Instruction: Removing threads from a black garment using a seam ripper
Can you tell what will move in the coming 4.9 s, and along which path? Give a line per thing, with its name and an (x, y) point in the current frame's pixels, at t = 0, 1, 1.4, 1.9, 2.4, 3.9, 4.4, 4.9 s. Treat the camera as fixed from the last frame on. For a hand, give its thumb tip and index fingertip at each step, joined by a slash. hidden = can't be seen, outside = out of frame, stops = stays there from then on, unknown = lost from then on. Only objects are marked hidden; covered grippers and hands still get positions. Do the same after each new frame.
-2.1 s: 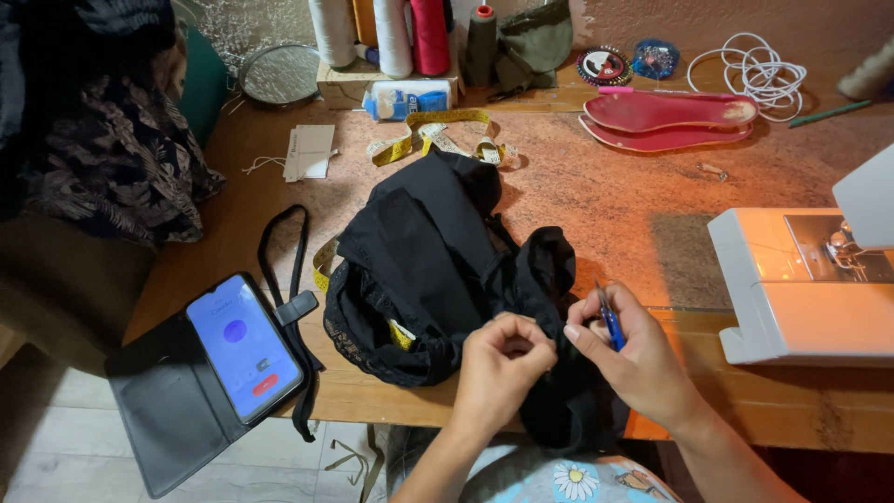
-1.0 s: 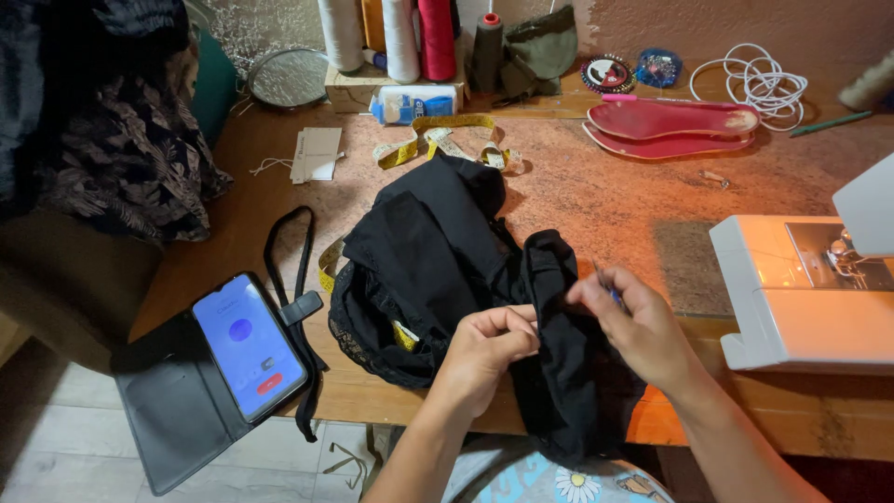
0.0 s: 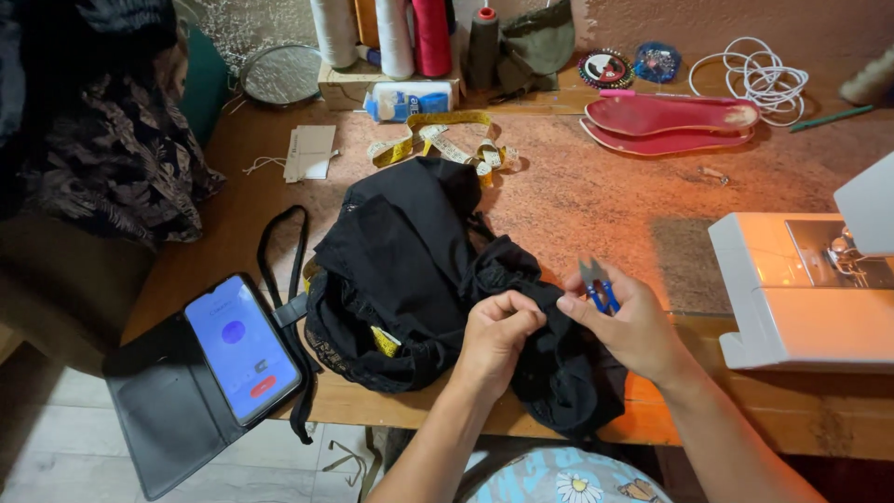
blue thread snips: (599, 289) (581, 346) (580, 343) (577, 338) (565, 319) stops
right hand: (562, 303)/(568, 281) (577, 325)/(555, 352) (576, 325)/(556, 353) (579, 319)/(568, 350) (568, 327)/(566, 334) (566, 328)/(573, 320) stops

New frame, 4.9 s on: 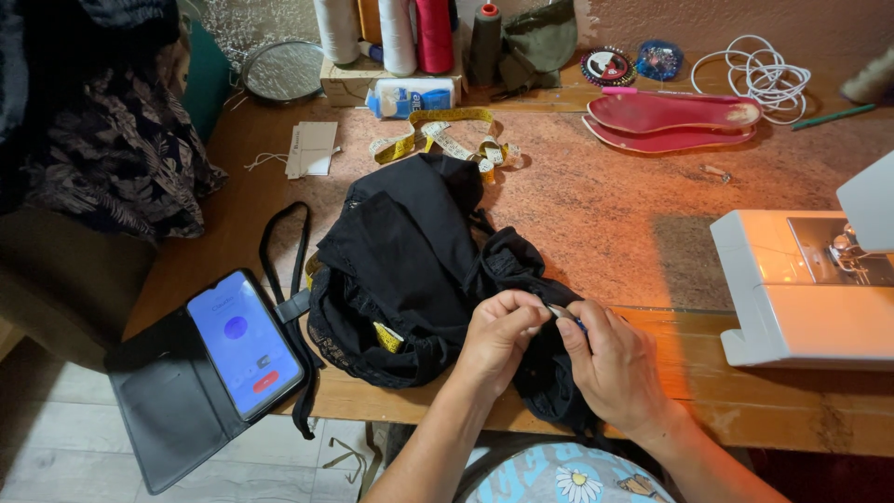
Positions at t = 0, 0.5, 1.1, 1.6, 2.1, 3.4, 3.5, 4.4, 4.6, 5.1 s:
blue thread snips: (568, 317) (604, 306) (588, 309) (588, 308) (578, 297) (582, 301) (582, 302) hidden hidden (569, 333)
left hand: (545, 313)/(540, 308) (548, 315)/(544, 306) (545, 318)/(538, 314) (534, 317)/(531, 321) (535, 322)/(534, 320) (526, 314)/(525, 313) (529, 317)/(522, 318) (536, 313)/(533, 314) (533, 310)/(527, 312) (535, 317)/(532, 315)
right hand: (564, 323)/(571, 315) (569, 302)/(576, 290) (554, 303)/(552, 301) (557, 302)/(556, 304) (545, 303)/(545, 290) (552, 290)/(557, 293) (551, 291)/(557, 292) (535, 346)/(522, 309) (554, 348)/(544, 314) (572, 321)/(556, 353)

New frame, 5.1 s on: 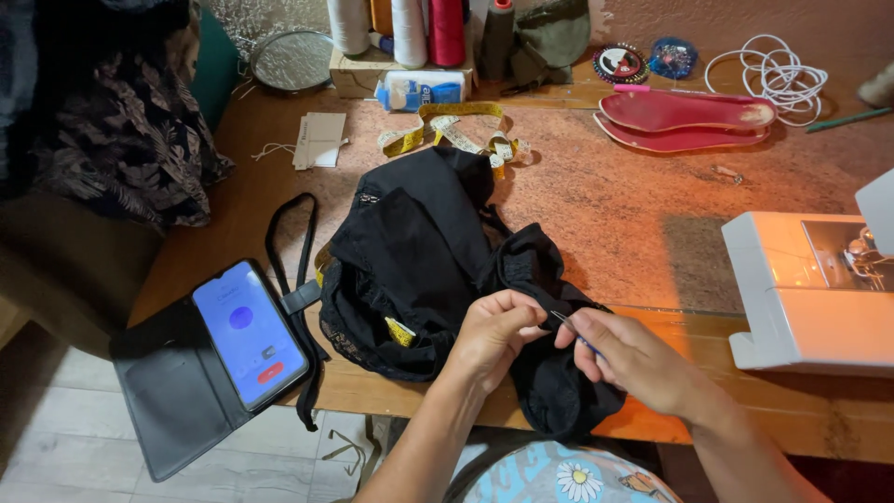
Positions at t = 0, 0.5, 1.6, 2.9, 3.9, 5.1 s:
blue thread snips: (576, 331) (576, 335) (564, 321) (567, 329) (568, 319) (580, 230)
left hand: (541, 315)/(538, 313) (542, 315)/(537, 313) (542, 315)/(537, 313) (541, 315)/(534, 313) (539, 317)/(532, 312) (509, 255)/(496, 237)
right hand: (579, 319)/(562, 351) (578, 321)/(558, 352) (572, 321)/(563, 353) (570, 316)/(558, 347) (571, 306)/(557, 337) (541, 238)/(542, 221)

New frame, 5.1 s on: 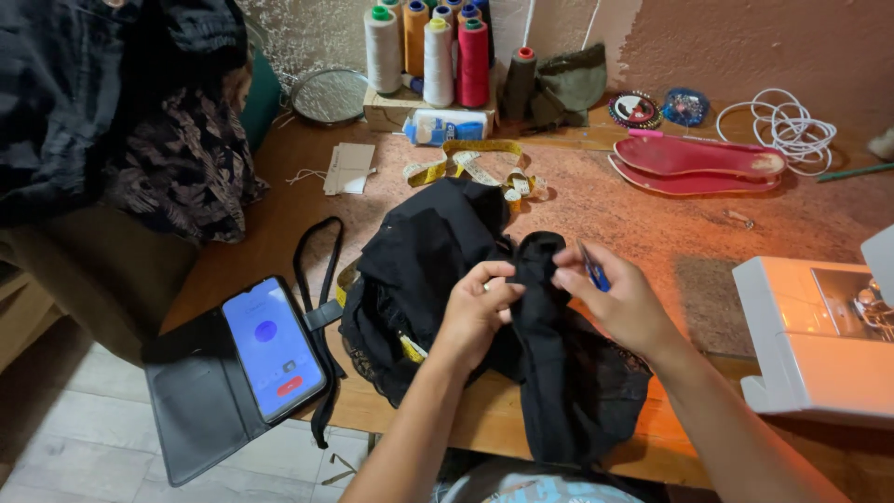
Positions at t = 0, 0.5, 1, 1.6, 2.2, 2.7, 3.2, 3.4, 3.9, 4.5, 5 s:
blue thread snips: (594, 270) (577, 253) (593, 246) (586, 255) (604, 252) (593, 254) stops
right hand: (556, 275)/(557, 258) (545, 255)/(563, 227) (548, 275)/(559, 240) (544, 277)/(543, 261) (597, 262)/(610, 249) (526, 290)/(531, 275) (532, 279)/(538, 261) (535, 283)/(536, 270) (539, 275)/(553, 281) (535, 266)/(555, 270) (545, 253)/(566, 252)

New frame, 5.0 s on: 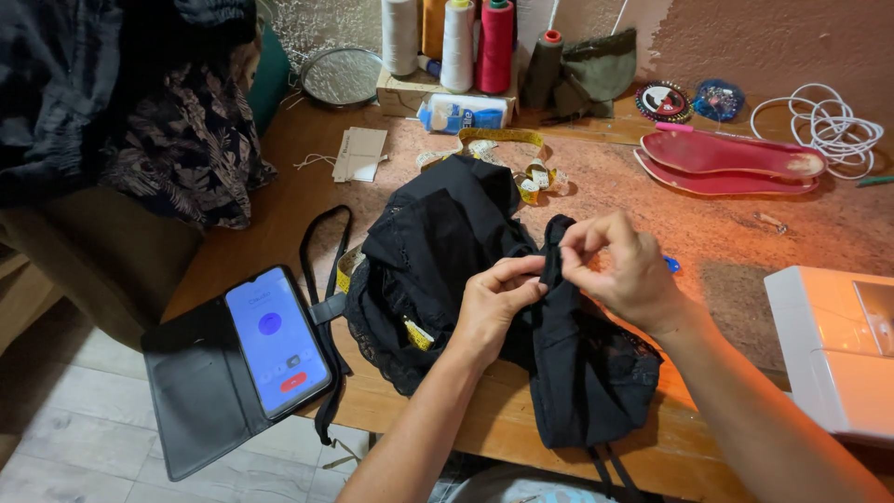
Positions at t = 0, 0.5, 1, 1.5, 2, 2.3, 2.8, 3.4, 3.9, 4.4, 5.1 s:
left hand: (548, 288)/(541, 261) (550, 290)/(544, 261) (548, 293)/(546, 257) (564, 293)/(559, 289) (563, 295)/(556, 297) (560, 296)/(558, 290) (560, 301)/(550, 288) (560, 302)/(546, 296) (558, 295)/(543, 288) (537, 266)/(535, 272) (539, 279)/(534, 281)
right hand: (566, 248)/(590, 248) (559, 258)/(579, 265) (569, 244)/(601, 240) (577, 238)/(603, 224) (708, 181)/(736, 176) (645, 226)/(656, 200) (561, 288)/(549, 280) (581, 276)/(577, 275) unknown

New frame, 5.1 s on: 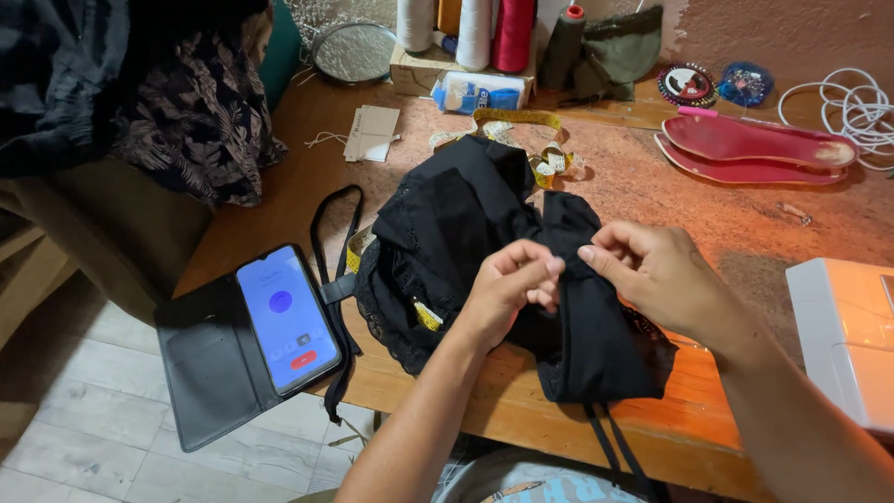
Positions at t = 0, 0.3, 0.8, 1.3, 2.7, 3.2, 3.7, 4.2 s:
black garment: (499, 265) (497, 266) (499, 265) (503, 262) (559, 266) (741, 173) (616, 269) (614, 275)
left hand: (555, 265)/(549, 266) (559, 279)/(557, 279) (559, 277)/(558, 277) (561, 273)/(560, 278) (601, 315)/(593, 318) (562, 209)/(568, 192) (500, 201)/(517, 172) (535, 310)/(510, 298)
right hand: (586, 255)/(598, 270) (590, 264)/(595, 250) (568, 295)/(576, 280) (589, 264)/(600, 266) (634, 208)/(671, 233) (728, 192)/(755, 228) (716, 288)/(736, 325) (724, 306)/(704, 329)

